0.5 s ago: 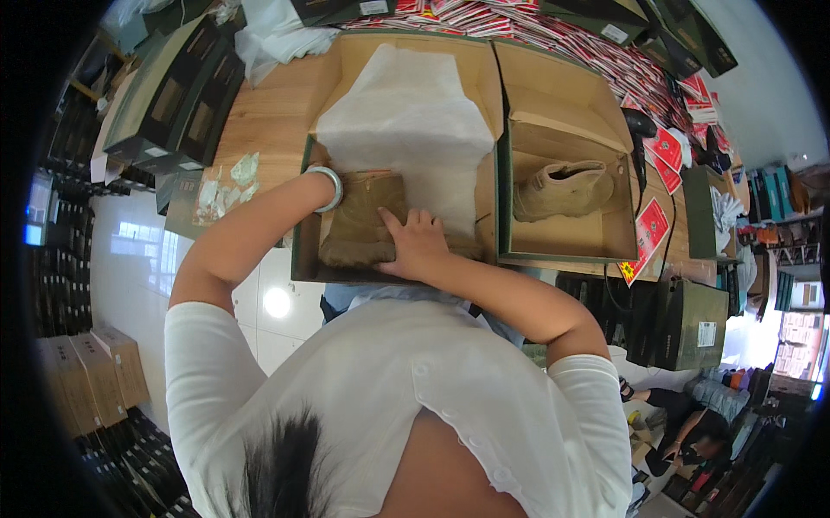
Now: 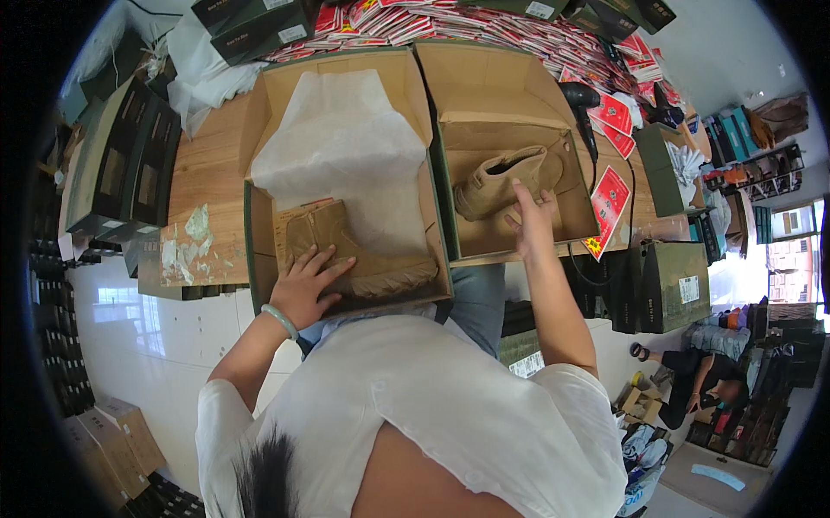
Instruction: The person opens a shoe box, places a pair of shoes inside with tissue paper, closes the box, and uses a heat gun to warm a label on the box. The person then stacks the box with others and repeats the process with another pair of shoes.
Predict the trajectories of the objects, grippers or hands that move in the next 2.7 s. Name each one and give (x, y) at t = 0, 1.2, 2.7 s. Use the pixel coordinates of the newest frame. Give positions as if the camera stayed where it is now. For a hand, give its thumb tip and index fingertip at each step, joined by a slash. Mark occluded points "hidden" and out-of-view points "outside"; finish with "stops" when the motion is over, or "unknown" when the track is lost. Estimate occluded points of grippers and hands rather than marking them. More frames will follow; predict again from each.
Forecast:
tan suede boot: (506, 183) (565, 143) (360, 204)
left hand: (340, 299)/(348, 256) (343, 301)/(347, 251) (314, 230)/(314, 202)
right hand: (509, 183)/(532, 182) (569, 147)/(582, 131) (326, 215)/(314, 165)

